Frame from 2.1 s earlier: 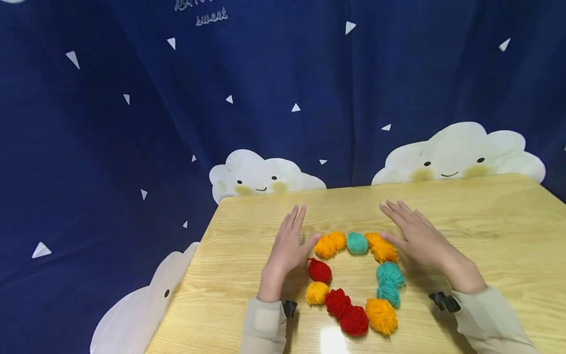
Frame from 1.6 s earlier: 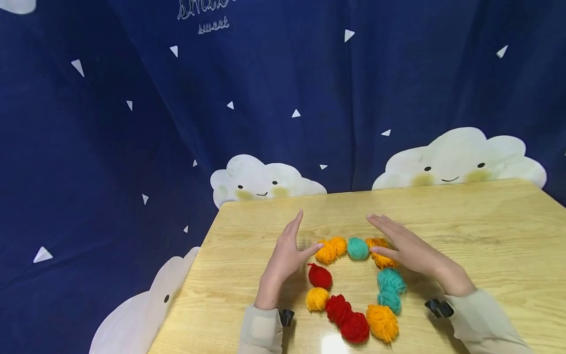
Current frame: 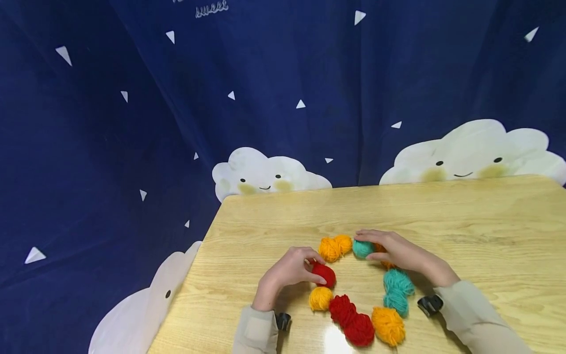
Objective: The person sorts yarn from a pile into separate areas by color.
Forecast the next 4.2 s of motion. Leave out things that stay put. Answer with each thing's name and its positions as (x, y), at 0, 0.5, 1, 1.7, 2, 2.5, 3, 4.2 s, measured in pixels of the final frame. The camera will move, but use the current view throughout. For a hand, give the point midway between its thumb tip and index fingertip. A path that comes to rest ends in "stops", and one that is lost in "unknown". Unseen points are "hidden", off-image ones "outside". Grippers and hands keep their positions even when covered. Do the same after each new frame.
small teal yarn ball: (363, 248) (364, 250) (364, 252) (366, 251) (366, 251) (365, 244) (369, 240) (393, 235)
right hand: (362, 247) (362, 249) (362, 250) (364, 248) (364, 246) (364, 241) (370, 236) (394, 230)

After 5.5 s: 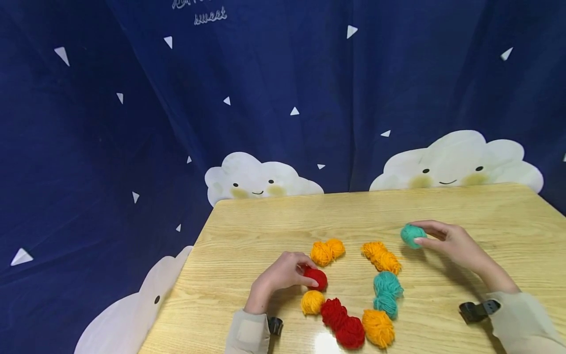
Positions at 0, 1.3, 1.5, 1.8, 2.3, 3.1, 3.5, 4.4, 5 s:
small teal yarn ball: (413, 235) (434, 235) (436, 235) (437, 236) (436, 240) stops
right hand: (414, 231) (435, 230) (437, 230) (438, 230) (436, 235) (435, 238) (435, 239) (432, 236) (423, 238)

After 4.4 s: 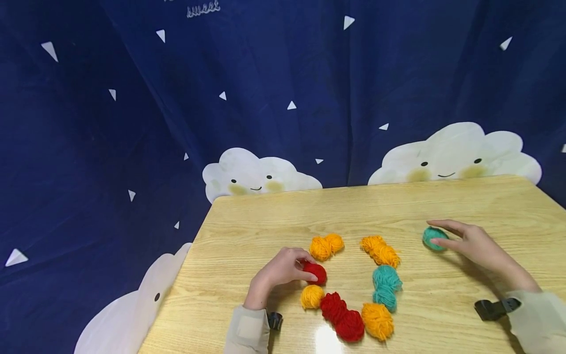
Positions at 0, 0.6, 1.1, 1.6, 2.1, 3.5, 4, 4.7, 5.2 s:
right hand: (431, 230) (422, 233) (414, 239) (406, 245) (396, 253) (385, 277) (387, 281) (396, 280) (401, 277)

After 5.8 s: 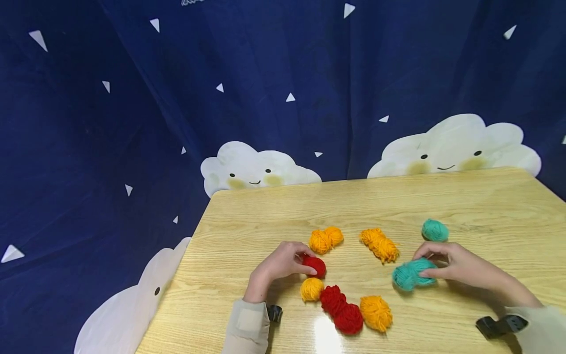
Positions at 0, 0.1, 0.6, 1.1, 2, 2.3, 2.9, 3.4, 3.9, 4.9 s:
large teal yarn skein: (414, 274) (419, 272) (434, 264) (442, 259) (448, 251) stops
small red yarn ball: (314, 267) (314, 267) (314, 268) (314, 268) (314, 268) (314, 267) (315, 268) (313, 261) (304, 254) (285, 237)
left hand: (318, 266) (318, 266) (318, 266) (318, 266) (318, 266) (318, 266) (318, 266) (313, 260) (304, 251) (285, 236)
right hand: (419, 267) (424, 265) (439, 256) (447, 252) (453, 243) stops

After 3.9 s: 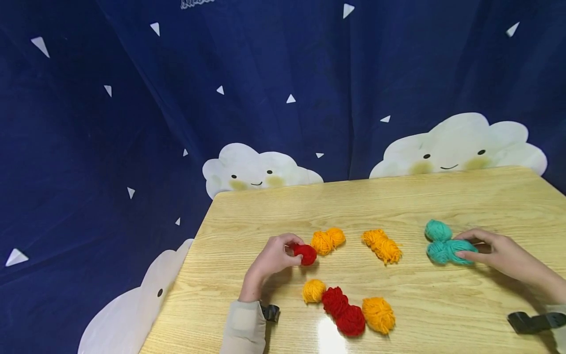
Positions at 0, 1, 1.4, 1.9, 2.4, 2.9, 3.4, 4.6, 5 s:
small red yarn ball: (305, 255) (286, 238) (279, 233) (271, 228) (266, 230) (268, 234) stops
left hand: (305, 252) (287, 237) (280, 232) (271, 228) (267, 229) (269, 233) (270, 234) (279, 226) (292, 228)

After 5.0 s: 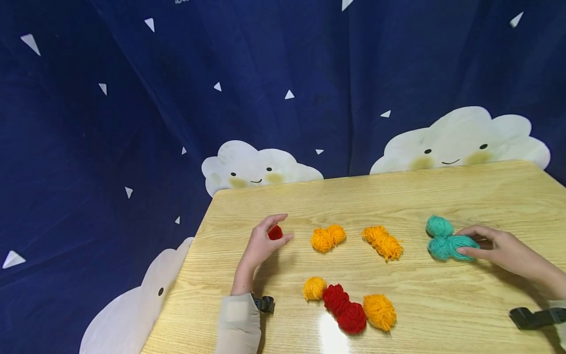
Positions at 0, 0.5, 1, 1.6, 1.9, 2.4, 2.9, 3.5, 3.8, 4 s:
large red yarn skein: (345, 309) (345, 309) (345, 309) (345, 309) (345, 309) (345, 308) (344, 309) (342, 298) (337, 291) (332, 287)
left hand: (292, 226) (310, 237) (327, 254) (340, 282) (343, 293) (339, 300) (337, 296) (333, 284) (329, 278) (323, 275)

